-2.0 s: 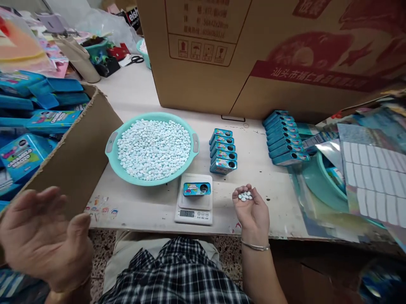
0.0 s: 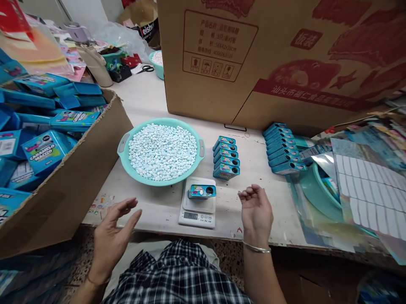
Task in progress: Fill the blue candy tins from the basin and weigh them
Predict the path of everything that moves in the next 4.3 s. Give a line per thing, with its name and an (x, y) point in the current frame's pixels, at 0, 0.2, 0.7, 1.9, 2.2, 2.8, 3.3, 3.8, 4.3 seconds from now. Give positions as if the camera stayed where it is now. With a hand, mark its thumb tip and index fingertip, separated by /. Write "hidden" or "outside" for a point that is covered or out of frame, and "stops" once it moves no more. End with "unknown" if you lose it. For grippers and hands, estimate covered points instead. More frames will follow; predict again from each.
handful of pale candies: hidden hidden hidden (173, 136) (216, 151) (225, 181) (250, 181) (265, 200) (255, 196)
left hand: (139, 212)/(135, 200) (156, 209)/(154, 197) (164, 211)/(164, 197) (132, 224)/(131, 212) (168, 211)/(168, 196) (211, 197)/(212, 186) (193, 195)/(190, 175) (172, 198)/(175, 185) (201, 195)/(202, 190)
right hand: (260, 188)/(254, 187) (245, 183)/(234, 183) (210, 187)/(210, 173) (172, 128)/(173, 136) (218, 144)/(219, 146) (235, 169)/(228, 172) (254, 174)/(257, 177) (272, 194)/(275, 194) (262, 188)/(263, 189)

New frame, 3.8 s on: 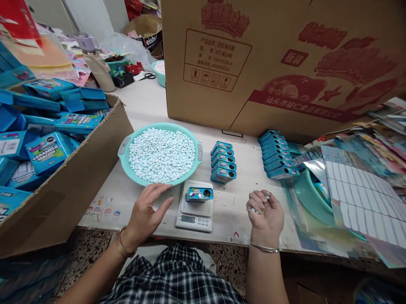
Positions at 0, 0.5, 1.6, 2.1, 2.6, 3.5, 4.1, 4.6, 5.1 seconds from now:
blue candy tin: (199, 194) (204, 194) (199, 194) (199, 194) (199, 194) (199, 194) (199, 194) (199, 194) (229, 190)
handful of pale candies: (260, 203) (251, 199) (238, 181) (244, 189) (226, 184) (220, 185) (262, 198) (253, 196) hidden
left hand: (171, 199)/(174, 186) (199, 196)/(200, 192) (179, 184)/(177, 174) (159, 203)/(157, 196) (172, 208)/(173, 200) (169, 209)/(169, 201) (169, 201)/(169, 192) (188, 203)/(190, 186) (224, 194)/(231, 186)
right hand: (267, 197)/(270, 197) (257, 191)/(259, 193) (242, 176)/(240, 179) (246, 185)/(246, 187) (232, 178)/(227, 181) (221, 183)/(217, 181) (261, 197)/(261, 193) (253, 194)/(251, 192) (272, 202)/(272, 200)

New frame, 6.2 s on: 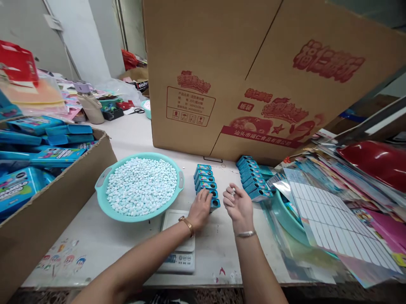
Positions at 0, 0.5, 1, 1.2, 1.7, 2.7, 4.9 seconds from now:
blue candy tin: (19, 189) (19, 189) (19, 189) (16, 199) (15, 196) (91, 215) (128, 173)
blue candy tin: (57, 156) (57, 156) (57, 156) (57, 156) (35, 154) (143, 220) (132, 165)
left hand: (207, 209)/(213, 195) (95, 239)/(81, 213) outside (20, 189)/outside (15, 198)/outside (83, 238)/(81, 212) (130, 181)/(123, 164)
right hand: (232, 188)/(232, 187) (175, 150)/(174, 155) unknown

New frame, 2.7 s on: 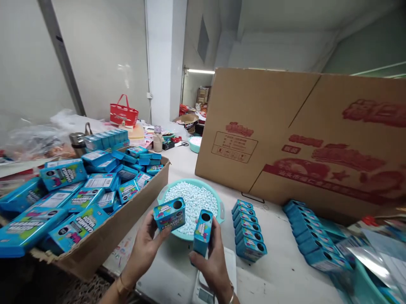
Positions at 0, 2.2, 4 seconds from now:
blue candy tin: (169, 215) (185, 190) (186, 188)
blue candy tin: (202, 231) (189, 185) (191, 184)
left hand: (172, 227)/(169, 210) (187, 197)/(184, 183) (195, 195)/(189, 183)

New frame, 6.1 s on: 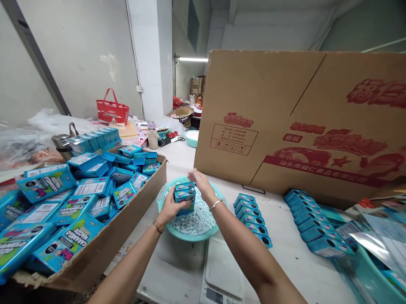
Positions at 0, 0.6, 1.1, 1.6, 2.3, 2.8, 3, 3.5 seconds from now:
blue candy tin: (185, 202) (188, 262) (229, 258) (215, 266) (165, 253) (170, 252) stops
blue candy tin: (185, 188) (195, 241) (235, 244) (227, 252) (224, 251) (224, 251) (224, 251) (233, 248)
handful of pale candies: hidden hidden (216, 191) (211, 192) (203, 192) (216, 190) (244, 217) (248, 239)
left hand: (191, 199)/(184, 187) (193, 282)/(187, 225) (233, 272)/(231, 248) (219, 281)/(218, 260) (170, 260)/(165, 245) (175, 281)/(164, 247) (219, 275)/(218, 242) (237, 255)/(236, 241)
right hand: (190, 169)/(184, 175) (189, 211)/(188, 201) (212, 180)/(211, 185) (211, 184)/(209, 185) (202, 181)/(201, 186) (218, 181)/(215, 185) (245, 204)/(245, 208) (257, 222)/(250, 227)

